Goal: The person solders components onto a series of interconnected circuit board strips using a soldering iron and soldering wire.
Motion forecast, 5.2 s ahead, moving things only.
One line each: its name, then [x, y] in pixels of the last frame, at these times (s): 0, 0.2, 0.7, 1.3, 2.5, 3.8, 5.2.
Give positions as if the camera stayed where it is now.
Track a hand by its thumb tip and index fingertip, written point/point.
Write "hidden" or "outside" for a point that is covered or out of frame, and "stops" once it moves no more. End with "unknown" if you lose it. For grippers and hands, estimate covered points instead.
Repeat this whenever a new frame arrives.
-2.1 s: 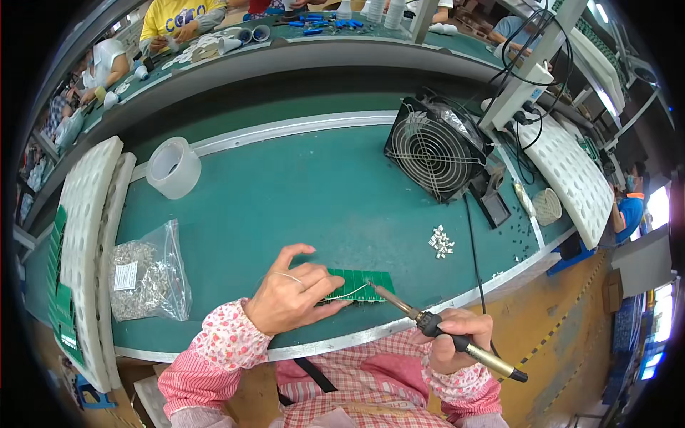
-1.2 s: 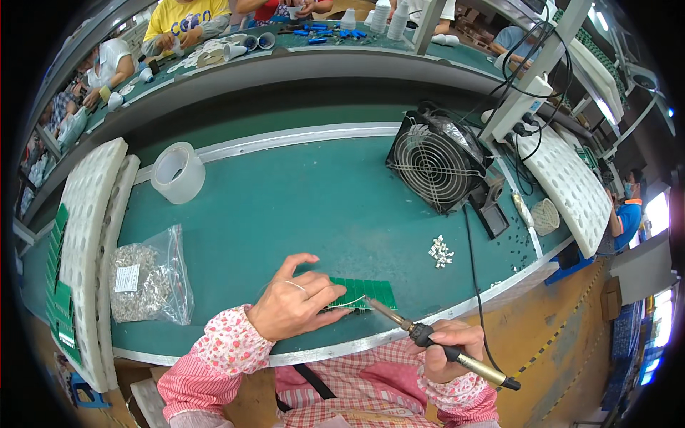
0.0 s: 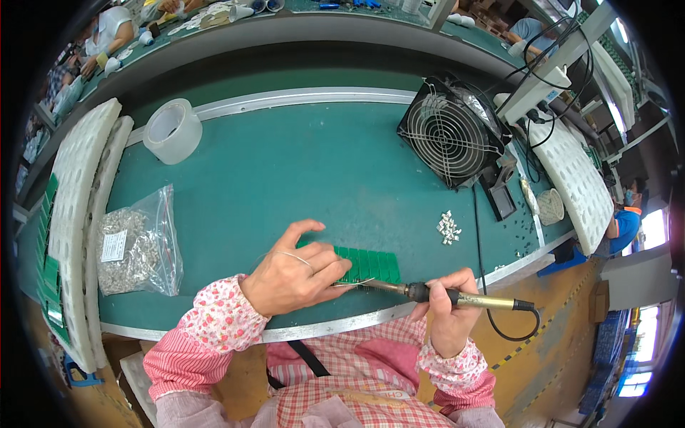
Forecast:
soldering iron: [441, 295] [454, 295] [425, 271] [425, 266] [422, 329] [422, 294] [431, 272]
thin silver solder wire: [315, 272] [315, 267] [314, 245] [292, 241] [294, 268] [298, 275] [283, 246]
left hand: [343, 284]/[344, 268] [344, 283]/[344, 267] [350, 272]/[344, 253] [331, 271]/[320, 252] [325, 278]/[324, 264] [325, 287]/[323, 271] [325, 266]/[313, 253]
right hand: [430, 286]/[437, 285] [453, 287]/[457, 280] [399, 275]/[411, 266] [402, 270]/[412, 262] [407, 332]/[424, 321] [414, 282]/[418, 286] [403, 268]/[418, 258]

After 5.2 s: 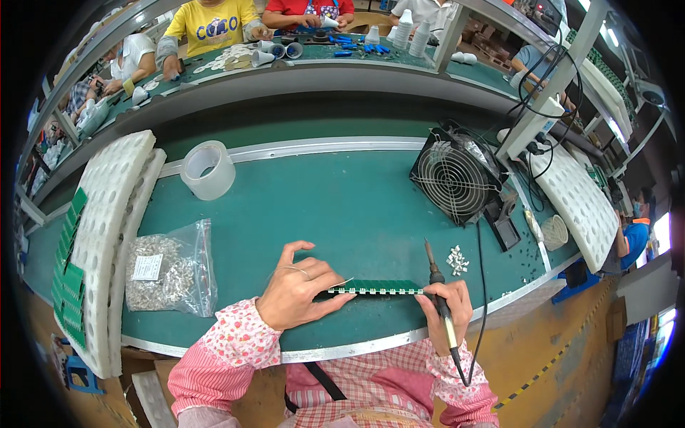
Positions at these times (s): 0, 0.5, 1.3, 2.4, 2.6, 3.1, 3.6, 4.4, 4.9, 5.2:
green circuit board panel: [375, 287] [375, 290] [376, 292] [374, 294] [373, 294] [376, 285] [375, 284] [370, 280] [372, 285] [391, 301]
soldering iron: [441, 300] [433, 337] [434, 323] [430, 316] [450, 309] [446, 294] [444, 290] [439, 285] [440, 301] [452, 320]
thin silver solder wire: [310, 278] [313, 289] [316, 302] [319, 310] [321, 310] [313, 284] [304, 274] [260, 365] [235, 393] [300, 329]
left hand: [347, 296]/[337, 285] [346, 302]/[337, 294] [345, 311]/[340, 298] [346, 314]/[342, 302] [347, 313]/[342, 301] [349, 297]/[339, 290] [347, 293]/[337, 282] outside outside [327, 324]/[321, 335]
right hand: [416, 298]/[429, 288] [424, 339]/[435, 326] [430, 314]/[435, 315] [421, 303]/[425, 307] [446, 304]/[446, 304] [422, 294]/[432, 282] [421, 285]/[431, 275] [416, 280]/[427, 271] [421, 294]/[430, 287] [435, 315]/[444, 309]

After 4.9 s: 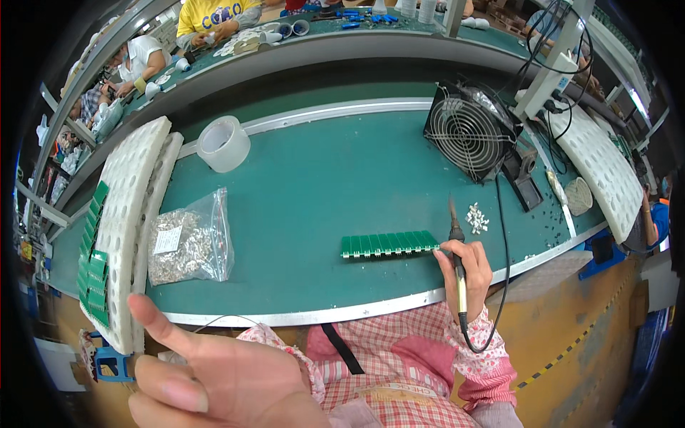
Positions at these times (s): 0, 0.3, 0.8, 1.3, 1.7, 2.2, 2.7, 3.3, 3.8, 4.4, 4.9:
green circuit board panel: [389, 244] [410, 262] [415, 271] stops
soldering iron: [459, 261] [473, 283] [478, 291] [468, 292] [472, 298] [470, 324] [483, 311] [515, 304] [507, 309] stops
thin silver solder wire: [209, 323] [301, 277] [334, 248] [333, 258] [332, 262] [397, 311] [403, 314] [393, 290] [391, 293] [393, 292] [391, 287]
left hand: outside [328, 273]/[324, 286] [381, 272]/[375, 254] [368, 275]/[374, 254] [370, 279]/[376, 256] [425, 328]/[420, 323] [437, 326]/[431, 321] [435, 301]/[431, 303] [436, 302]/[434, 302] [438, 301]/[436, 300] [433, 301]/[431, 302]
right hand: [439, 254]/[448, 245] [455, 278]/[464, 271] [458, 289]/[467, 278] [453, 290]/[459, 277] [457, 295]/[463, 282] [441, 341]/[454, 323] [460, 319]/[469, 312] [513, 306]/[510, 298] [509, 307]/[505, 302] stops

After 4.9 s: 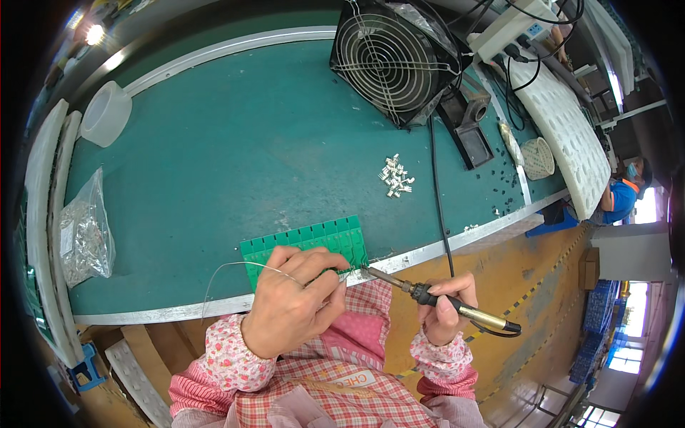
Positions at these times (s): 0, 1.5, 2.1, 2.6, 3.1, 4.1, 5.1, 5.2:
soldering iron: [437, 300] [423, 302] [429, 304] [414, 307] [411, 308] [404, 309] [392, 313] [392, 315]
thin silver solder wire: [278, 271] [275, 272] [271, 272] [260, 276] [262, 274] [256, 276] [246, 283] [246, 283]
left hand: [336, 287]/[332, 288] [332, 288]/[322, 294] [329, 294]/[321, 296] [315, 294]/[307, 297] [317, 291]/[310, 295] [307, 292]/[300, 296] [299, 296]/[291, 298] [299, 295]/[292, 297]
right hand: [440, 300]/[436, 288] [424, 301]/[422, 289] [431, 306]/[430, 293] [417, 309]/[418, 296] [410, 307]/[415, 295] [402, 312]/[407, 296] [390, 315]/[392, 302] [389, 316]/[391, 303]

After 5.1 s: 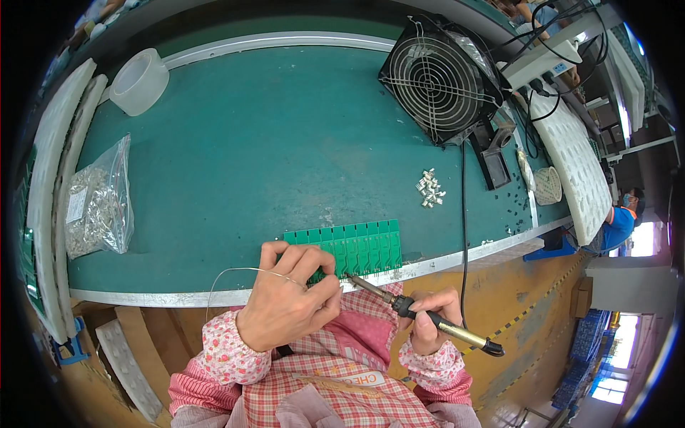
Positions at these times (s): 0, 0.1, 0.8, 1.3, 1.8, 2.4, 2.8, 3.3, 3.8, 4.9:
soldering iron: [417, 312] [417, 315] [413, 316] [407, 316] [401, 316] [389, 319] [398, 317] [380, 319] [379, 319] [413, 286]
thin silver solder wire: [277, 274] [277, 274] [267, 276] [253, 287] [250, 286] [250, 284] [243, 288] [242, 284] [239, 293] [234, 292]
left hand: [329, 292]/[323, 293] [329, 290]/[324, 291] [318, 295]/[310, 295] [302, 297]/[295, 298] [300, 300]/[291, 299] [302, 295]/[296, 296] [294, 302]/[285, 300] [289, 298]/[280, 297] [285, 296]/[277, 302] [283, 304]/[270, 306]
right hand: [417, 314]/[417, 303] [415, 315]/[416, 304] [413, 320]/[413, 306] [407, 319]/[406, 306] [401, 320]/[400, 306] [387, 321]/[390, 307] [396, 320]/[396, 306] [377, 320]/[380, 307] [375, 320]/[378, 308] [375, 312]/[385, 287]

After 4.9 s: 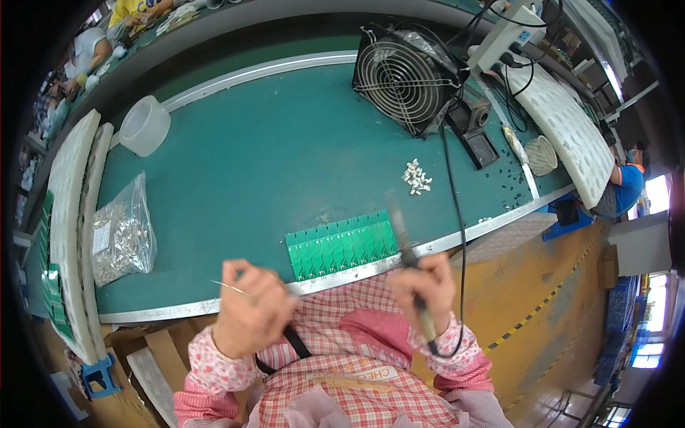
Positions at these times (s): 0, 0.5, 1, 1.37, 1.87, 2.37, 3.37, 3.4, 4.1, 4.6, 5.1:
green circuit board panel: [342, 245] [340, 226] [334, 214] [335, 213] [338, 215] [349, 212] [303, 221] [304, 222] [311, 225] stops
soldering iron: [413, 273] [417, 229] [404, 221] [407, 224] [410, 229] [389, 255] [347, 209] [350, 210] [391, 220] [384, 218] [377, 217]
thin silver solder wire: [248, 295] [249, 226] [274, 192] [281, 184] [287, 186] [273, 119] [259, 155] [261, 156] [266, 171] stops
left hand: [293, 303]/[281, 305] [279, 244]/[294, 227] [279, 217]/[289, 208] [276, 211]/[292, 197] [280, 209]/[298, 196] [297, 147]/[301, 136] [280, 159]/[281, 166] [283, 160]/[284, 166] [294, 186]/[307, 180] [293, 189]/[302, 183] [290, 192]/[297, 187]
right hand: [381, 302]/[387, 277] [394, 237]/[406, 213] [385, 224]/[394, 213] [382, 231]/[391, 216] [388, 234]/[394, 221] [368, 268]/[367, 250] [320, 234]/[328, 199] [320, 235]/[328, 198] [387, 208]/[391, 208] [376, 209]/[383, 207] [368, 212]/[377, 209]

